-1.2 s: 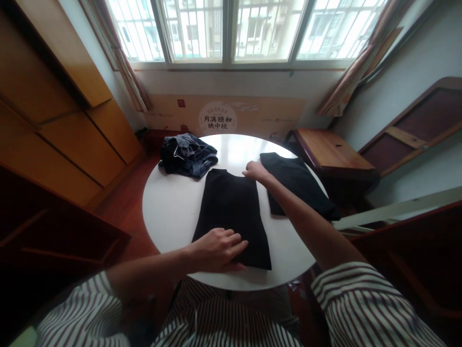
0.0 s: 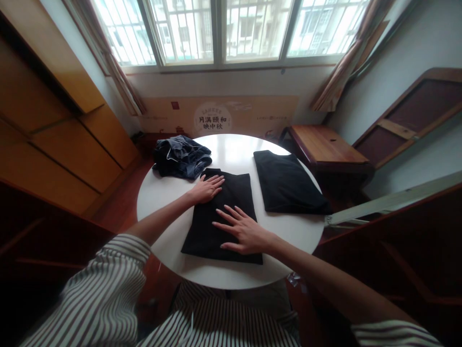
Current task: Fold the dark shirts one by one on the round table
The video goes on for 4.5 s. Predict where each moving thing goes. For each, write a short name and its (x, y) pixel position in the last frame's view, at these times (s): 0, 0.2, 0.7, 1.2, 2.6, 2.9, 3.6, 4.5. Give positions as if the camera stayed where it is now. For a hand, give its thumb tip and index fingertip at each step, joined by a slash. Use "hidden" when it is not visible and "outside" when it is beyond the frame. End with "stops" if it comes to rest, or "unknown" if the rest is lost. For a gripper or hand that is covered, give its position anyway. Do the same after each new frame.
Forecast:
folded black shirt: (224, 214) (224, 214) (224, 214) (224, 214) (274, 155) (287, 181) (287, 183) (311, 199)
left hand: (220, 189)/(226, 181) (224, 189)/(228, 181) (245, 182)/(247, 175) (199, 202)/(191, 201) (251, 169)/(242, 150) (270, 197)/(263, 190) (265, 200)/(264, 189) (260, 215)/(261, 215)
right hand: (223, 248)/(213, 224) (227, 270)/(216, 235) (226, 272)/(216, 237) (244, 188)/(251, 183) unknown

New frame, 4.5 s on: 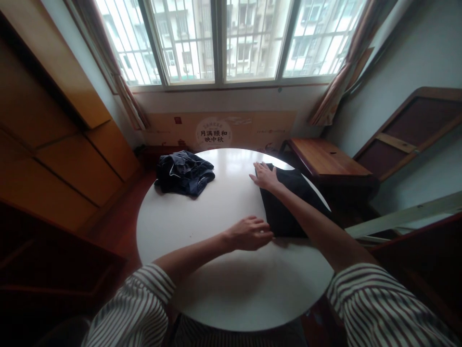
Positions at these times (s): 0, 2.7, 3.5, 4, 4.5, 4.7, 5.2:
navy button-up shirt: (192, 173) (254, 221) (253, 206) (248, 206) (244, 196) (232, 182) (230, 197)
left hand: (269, 239)/(269, 238) (247, 209)/(250, 198) (236, 183)/(233, 172) (222, 190)/(219, 181) (207, 164)/(204, 163) (206, 137)/(205, 130) (219, 267)/(227, 238)
right hand: (250, 175)/(253, 165) (287, 186)/(277, 172) (282, 164)/(277, 164) unknown

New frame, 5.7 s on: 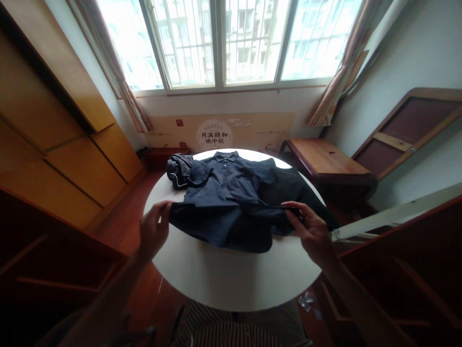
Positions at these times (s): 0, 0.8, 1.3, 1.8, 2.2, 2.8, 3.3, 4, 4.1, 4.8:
navy button-up shirt: (227, 200) (225, 218) (226, 218) (226, 220) (227, 220) (226, 220) (226, 219) stops
left hand: (170, 207)/(172, 205) (159, 259)/(151, 266) (201, 201)/(198, 206) (223, 196)/(224, 193) (222, 196)/(224, 192) (196, 179)/(197, 180) (199, 172)/(198, 173) (201, 266)/(207, 252) (187, 290)/(200, 263) (168, 265)/(172, 269)
right hand: (287, 213)/(282, 206) (300, 280)/(280, 273) (278, 179)/(280, 179) (263, 166)/(269, 162) (284, 165)/(287, 156) (231, 212)/(231, 200) unknown

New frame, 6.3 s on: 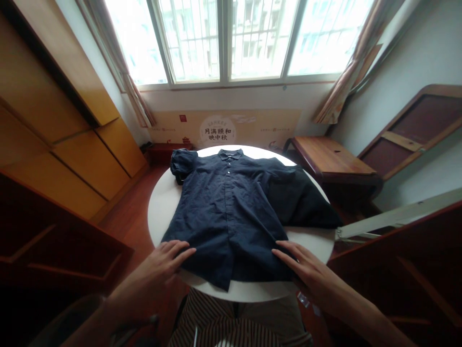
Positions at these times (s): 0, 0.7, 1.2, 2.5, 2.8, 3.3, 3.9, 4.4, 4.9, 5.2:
left hand: (173, 266)/(196, 253) (203, 267)/(211, 266) (192, 277)/(199, 276) (210, 280)/(206, 287) (215, 282)/(212, 287) (212, 265)/(209, 267) (219, 155)/(217, 153) (220, 161)/(219, 157) (221, 152)/(221, 145) (228, 162)/(228, 160)
right hand: (299, 266)/(274, 253) (266, 266)/(264, 267) (277, 291)/(272, 293) (263, 285)/(268, 292) (262, 287)/(266, 294) (268, 266)/(274, 278) (245, 158)/(245, 158) (240, 161)/(243, 158) (242, 150)/(242, 141) (243, 163)/(241, 158)

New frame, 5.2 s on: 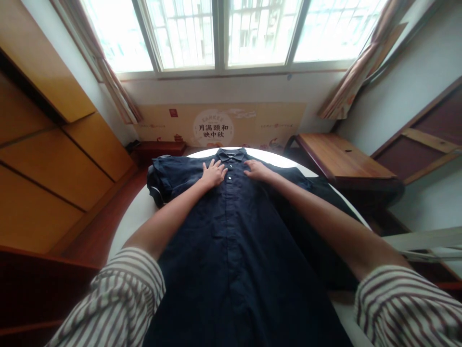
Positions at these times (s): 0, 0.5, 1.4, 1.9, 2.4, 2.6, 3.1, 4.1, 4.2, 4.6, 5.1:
navy button-up shirt: (230, 236) (230, 236) (226, 241) (221, 240) (212, 239) (212, 235) (222, 239) (224, 237) stops
left hand: (228, 173)/(227, 169) outside/(296, 331) outside outside outside outside outside outside/(336, 342) outside/(332, 337) outside/(336, 346) outside

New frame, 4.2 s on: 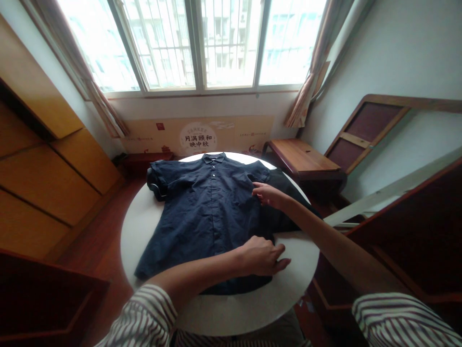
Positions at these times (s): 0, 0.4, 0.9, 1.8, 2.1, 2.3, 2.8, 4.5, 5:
left hand: (290, 263)/(277, 256) (275, 263)/(277, 257) (277, 270)/(283, 259) (277, 278)/(282, 267) (286, 274)/(289, 267) (290, 280)/(293, 276) (289, 284)/(294, 280) (161, 172)/(157, 169) (154, 164)/(153, 161)
right hand: (250, 195)/(247, 187) (249, 170)/(252, 175) (250, 160)/(254, 164) (254, 161)/(258, 160) (254, 145)/(253, 141) (262, 157)/(263, 155) (260, 157)/(261, 154) (149, 307)/(155, 291) (160, 288)/(162, 281)

